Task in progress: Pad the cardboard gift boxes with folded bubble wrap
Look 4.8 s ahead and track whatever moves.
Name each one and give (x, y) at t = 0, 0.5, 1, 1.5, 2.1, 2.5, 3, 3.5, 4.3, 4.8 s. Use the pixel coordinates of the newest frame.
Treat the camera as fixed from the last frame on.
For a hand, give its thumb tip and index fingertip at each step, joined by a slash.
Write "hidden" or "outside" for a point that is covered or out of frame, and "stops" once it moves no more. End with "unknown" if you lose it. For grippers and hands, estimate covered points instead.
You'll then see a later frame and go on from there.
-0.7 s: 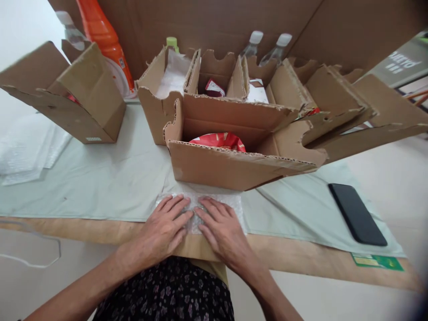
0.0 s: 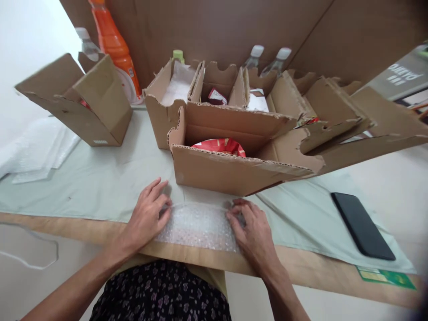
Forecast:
bubble wrap sheet: (198, 224) (162, 231) (160, 210) (155, 202) (158, 201) (154, 204) (152, 207) (150, 200) (176, 229) (276, 145)
left hand: (166, 204)/(169, 206) (153, 175)/(159, 169) (154, 260)/(163, 232) (146, 223)/(155, 210) (147, 226)/(151, 213) (141, 224)/(148, 217) (141, 225)/(147, 217) (130, 212)/(133, 203) (170, 235)/(178, 225) (178, 231)/(186, 224)
right hand: (232, 212)/(231, 214) (186, 255)/(175, 225) (171, 234)/(169, 230) (174, 248)/(159, 244) (171, 228)/(163, 222) (166, 220)/(163, 216) (164, 220)/(157, 217) (164, 211)/(159, 205) (191, 236)/(189, 233) (284, 144)/(290, 147)

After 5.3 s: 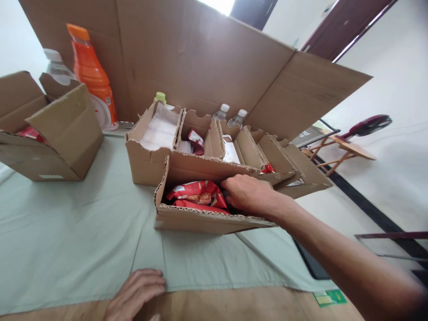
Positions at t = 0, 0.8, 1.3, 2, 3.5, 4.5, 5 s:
bubble wrap sheet: (243, 197) (240, 207) (215, 223) (150, 254) hidden hidden hidden
cardboard box with red snack bags: (211, 198) (215, 214) (185, 234) (111, 256) (104, 141) (94, 134) (94, 134)
cardboard box with red and pink snack packs: (50, 129) (50, 129) (50, 129) (50, 129) (50, 129) (5, 178) (51, 211)
left hand: (155, 307)/(167, 286) (177, 253)/(157, 211) (115, 294)/(90, 245) (32, 261)/(22, 223) (93, 172)/(90, 174) outside/(2, 207) unknown
right hand: (229, 194)/(225, 198) (243, 241)/(243, 240) (218, 268)/(220, 263) (172, 278)/(177, 242) (108, 219)/(118, 185) (115, 206)/(115, 189) (122, 250)/(127, 218)

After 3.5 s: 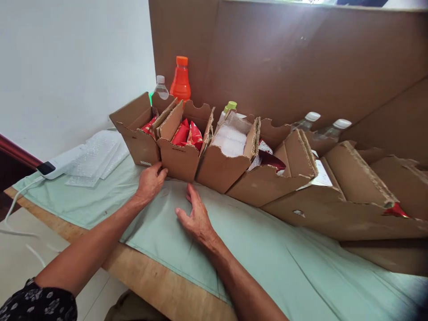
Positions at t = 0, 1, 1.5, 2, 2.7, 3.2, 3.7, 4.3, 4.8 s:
cardboard box with red and pink snack packs: (142, 131) (138, 162) (149, 190) (186, 209) (269, 215) hidden hidden (259, 231) (265, 221)
bubble wrap sheet: (92, 163) (92, 163) (92, 163) (92, 163) (92, 163) (91, 157) (67, 272) outside (250, 307)
left hand: (169, 168)/(166, 169) (134, 179)/(139, 182) (61, 163)/(69, 147) (129, 205)/(141, 188) (160, 189)/(157, 175) (97, 165)/(90, 159) (75, 237)/(71, 240) outside/(211, 318) (201, 225)/(193, 200)
right hand: (176, 209)/(184, 183) (183, 201)/(184, 186) (191, 242)/(194, 215) (234, 257)/(230, 223) (287, 246)/(273, 237) unknown

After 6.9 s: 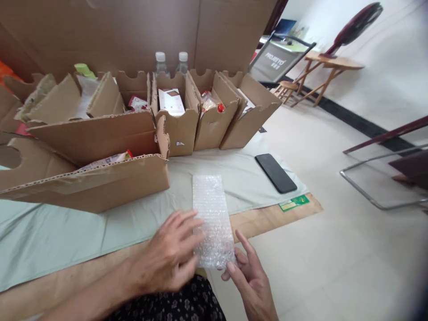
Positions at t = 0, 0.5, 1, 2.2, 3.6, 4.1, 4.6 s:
bubble wrap sheet: (212, 220) (211, 214) (210, 211) (212, 218) (147, 110) (144, 134) (142, 147)
left hand: (195, 246)/(211, 233) (199, 243)/(211, 241) (199, 242)/(209, 232) (197, 223)/(207, 220) (149, 241)/(155, 225) unknown
right hand: (231, 257)/(234, 232) (243, 263)/(245, 241) (225, 231)/(225, 217) (232, 232)/(227, 222) (142, 107)/(153, 115) (149, 148)/(145, 153) (173, 167)/(178, 157)

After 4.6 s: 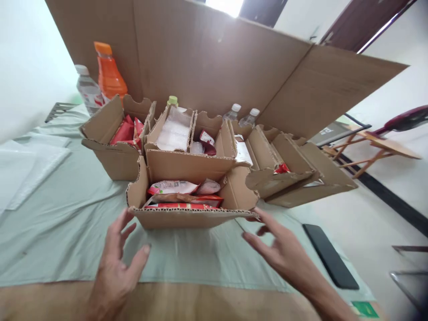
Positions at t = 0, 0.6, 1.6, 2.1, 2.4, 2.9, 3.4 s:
cardboard box with red and pink snack packs: (191, 192) (174, 239) (21, 201) (58, 151) (72, 136) (72, 135) (63, 138)
bubble wrap sheet: (209, 187) (205, 217) (81, 206) (85, 163) hidden hidden hidden
left hand: (146, 240)/(130, 212) (138, 283)/(125, 245) outside/(8, 229) (48, 190)/(44, 166) (68, 173)/(61, 153) (71, 169)/(68, 157) (81, 189)/(63, 175)
right hand: (244, 226)/(244, 212) (213, 275)/(214, 270) (119, 242)/(109, 213) (82, 216)/(93, 182) (90, 201)/(105, 170) (94, 204)/(100, 177) (73, 232)/(77, 216)

